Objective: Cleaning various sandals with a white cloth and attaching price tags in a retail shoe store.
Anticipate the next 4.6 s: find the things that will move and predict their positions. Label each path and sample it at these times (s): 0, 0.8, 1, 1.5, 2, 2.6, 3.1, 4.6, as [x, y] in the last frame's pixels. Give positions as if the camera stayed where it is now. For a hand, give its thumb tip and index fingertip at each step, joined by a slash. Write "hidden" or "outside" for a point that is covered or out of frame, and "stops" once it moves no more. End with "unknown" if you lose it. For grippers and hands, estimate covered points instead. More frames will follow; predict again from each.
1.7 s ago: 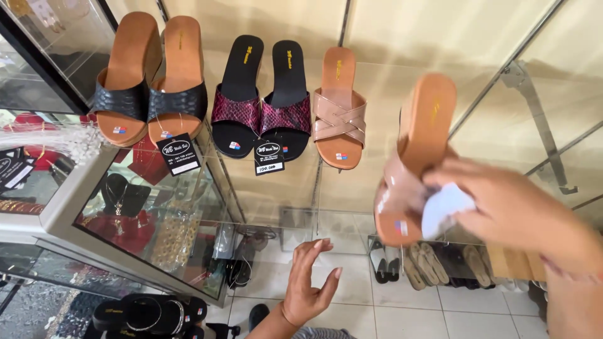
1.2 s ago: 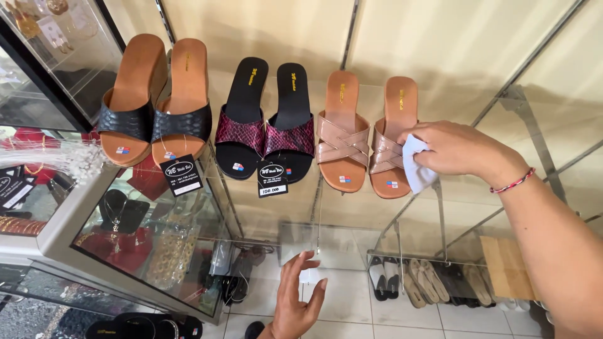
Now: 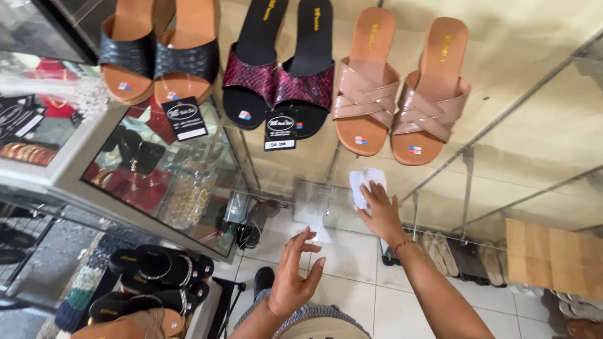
black price tag: hidden hidden hidden [8, 116] outside outside outside [10, 97]
left hand: [322, 260]/[306, 226] [130, 174]/[90, 145] outside outside outside outside outside outside
right hand: [357, 210]/[362, 187] [212, 203]/[209, 194] [122, 167]/[117, 159] outside/[18, 97] outside/[20, 105] [19, 67]/[22, 65] [28, 84]/[38, 83] [37, 86]/[39, 78]

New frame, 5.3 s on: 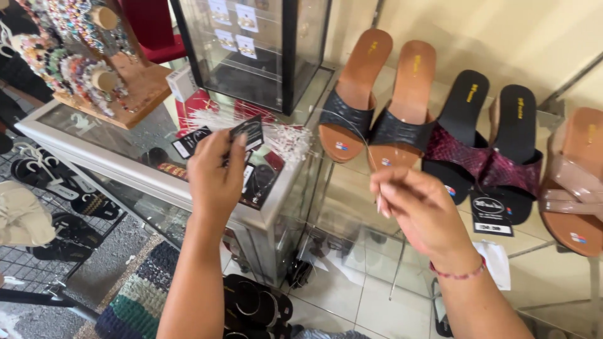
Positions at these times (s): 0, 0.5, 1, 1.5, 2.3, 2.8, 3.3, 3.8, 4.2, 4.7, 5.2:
black price tag: [248, 135] [439, 266] [597, 335] outside outside outside outside outside outside outside outside
clear plastic tag fastener: [366, 151] [497, 297] [592, 337] outside outside outside outside outside outside outside outside
left hand: [244, 139]/[238, 136] [432, 262]/[432, 251] [592, 337]/[594, 329] outside outside outside outside outside outside stops
right hand: [389, 189]/[377, 181] outside outside outside outside outside outside outside outside outside outside

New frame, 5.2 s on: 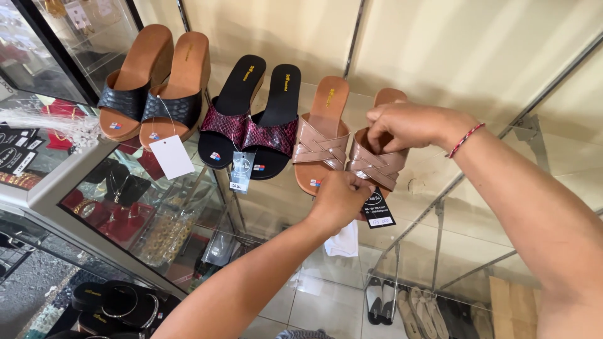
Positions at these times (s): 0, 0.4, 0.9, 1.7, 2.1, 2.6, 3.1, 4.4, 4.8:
black price tag: [377, 208] [376, 205] [376, 207] [373, 201] [372, 203] [371, 202] [371, 204] [365, 209] [365, 211]
clear plastic tag fastener: [363, 160] [369, 150] [380, 155] [378, 161] stops
left hand: [373, 188]/[373, 193] [373, 184]/[379, 181] [378, 186]/[380, 182] [377, 166]/[374, 152] [375, 169]/[375, 158] [376, 171]/[379, 163] [378, 171]/[379, 164] [375, 173]/[378, 167] [373, 174]/[378, 166]
right hand: [387, 153]/[381, 152] [385, 137]/[377, 132] [385, 134]/[389, 120] [388, 172]/[384, 160] [385, 172]/[382, 167] [387, 173]/[380, 165] [387, 177]/[388, 166] stops

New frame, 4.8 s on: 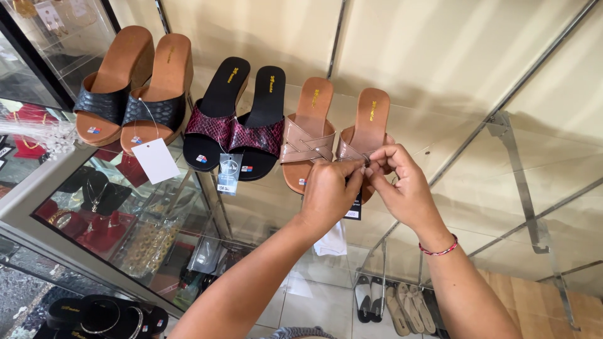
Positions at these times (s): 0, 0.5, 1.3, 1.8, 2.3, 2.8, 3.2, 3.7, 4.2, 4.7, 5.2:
white cloth: [331, 241] [331, 241] [331, 241] [331, 241] [331, 241] [331, 241] [331, 241] [331, 241] [326, 226] [319, 231] [217, 289]
black price tag: [353, 205] [355, 205] [355, 205] [354, 201] [355, 205] [355, 206] [356, 204] [346, 192] stops
clear plastic tag fastener: [366, 160] [365, 159] [361, 157] [364, 158] [362, 158] [361, 157] [358, 159] [338, 158] [338, 158] hidden hidden
left hand: [360, 168]/[364, 161] [361, 169]/[363, 166] [358, 164]/[362, 161] [361, 164]/[359, 160] [360, 166]/[359, 165] [358, 167]/[360, 165] [355, 166]/[357, 161] [343, 152]/[336, 132] [268, 198]/[266, 187] [226, 282]/[220, 268] [121, 322]/[118, 316]
right hand: [369, 170]/[373, 162] [372, 169]/[374, 160] [367, 162]/[371, 157] [369, 164]/[378, 160] [367, 167]/[380, 161] [367, 165]/[375, 160] [364, 163]/[375, 166] [368, 205]/[377, 199] [333, 222]/[344, 219] [315, 235]/[322, 223] [221, 290]/[221, 282]

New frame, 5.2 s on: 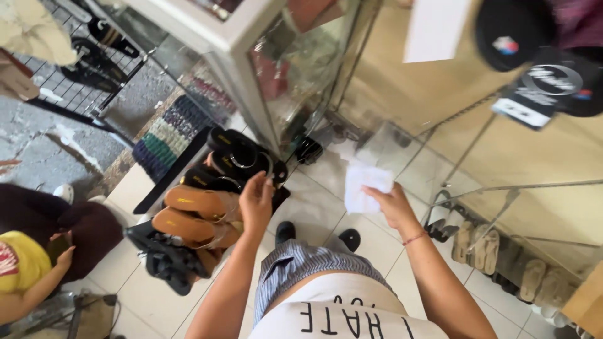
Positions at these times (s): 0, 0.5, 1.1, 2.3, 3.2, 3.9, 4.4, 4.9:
white cloth: [367, 188] [266, 208] [246, 178] [372, 210] [361, 253] [368, 247] [362, 208] [386, 263]
black sandal with rhinestone straps: [243, 154] [243, 154] [229, 150] [374, 192] [374, 173] [353, 238] [343, 230] [341, 183]
left hand: [269, 181]/[265, 174] [240, 173]/[238, 167] [241, 211]/[241, 196] [354, 171]/[382, 182] [356, 155]/[384, 175] [345, 269]/[370, 228] [333, 223]/[350, 213] [327, 162]/[349, 165]
right hand: [367, 189]/[365, 181] [273, 210]/[268, 198] [251, 176]/[244, 173] [377, 226]/[369, 198] [353, 272]/[349, 253] [353, 263]/[354, 242] [361, 216]/[364, 190] [379, 262]/[400, 235]

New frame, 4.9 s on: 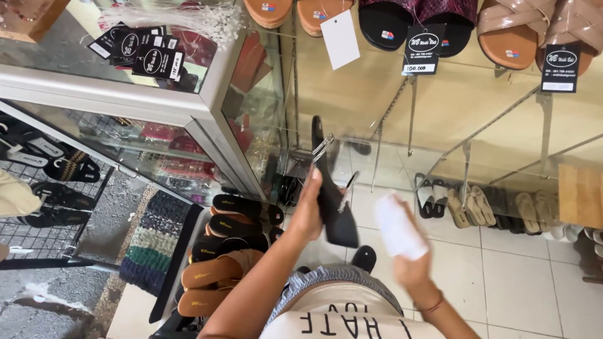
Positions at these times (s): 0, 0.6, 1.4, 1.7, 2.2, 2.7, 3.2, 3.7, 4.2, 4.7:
white cloth: [399, 228] [337, 241] [362, 211] [353, 198] [371, 180] [370, 176] [365, 199] [378, 180] [383, 187] [390, 185]
black sandal with rhinestone straps: [332, 188] [310, 184] [317, 190] [321, 200] [338, 209] [341, 226] stops
left hand: [313, 174]/[332, 172] [307, 171]/[295, 156] [302, 187]/[332, 182] [310, 202]/[330, 204] [313, 195]/[346, 203] [331, 205]/[343, 208] [327, 205]/[341, 198] [334, 204]/[339, 198] [336, 209]/[338, 204] [320, 218]/[323, 208]
right hand: [394, 234]/[399, 203] [346, 258]/[325, 240] [372, 217]/[367, 210] [355, 205]/[344, 201] [372, 193]/[373, 171] [372, 188]/[370, 168] [370, 214]/[354, 203] [383, 187]/[373, 177] [380, 194]/[377, 182] [385, 196]/[389, 172]

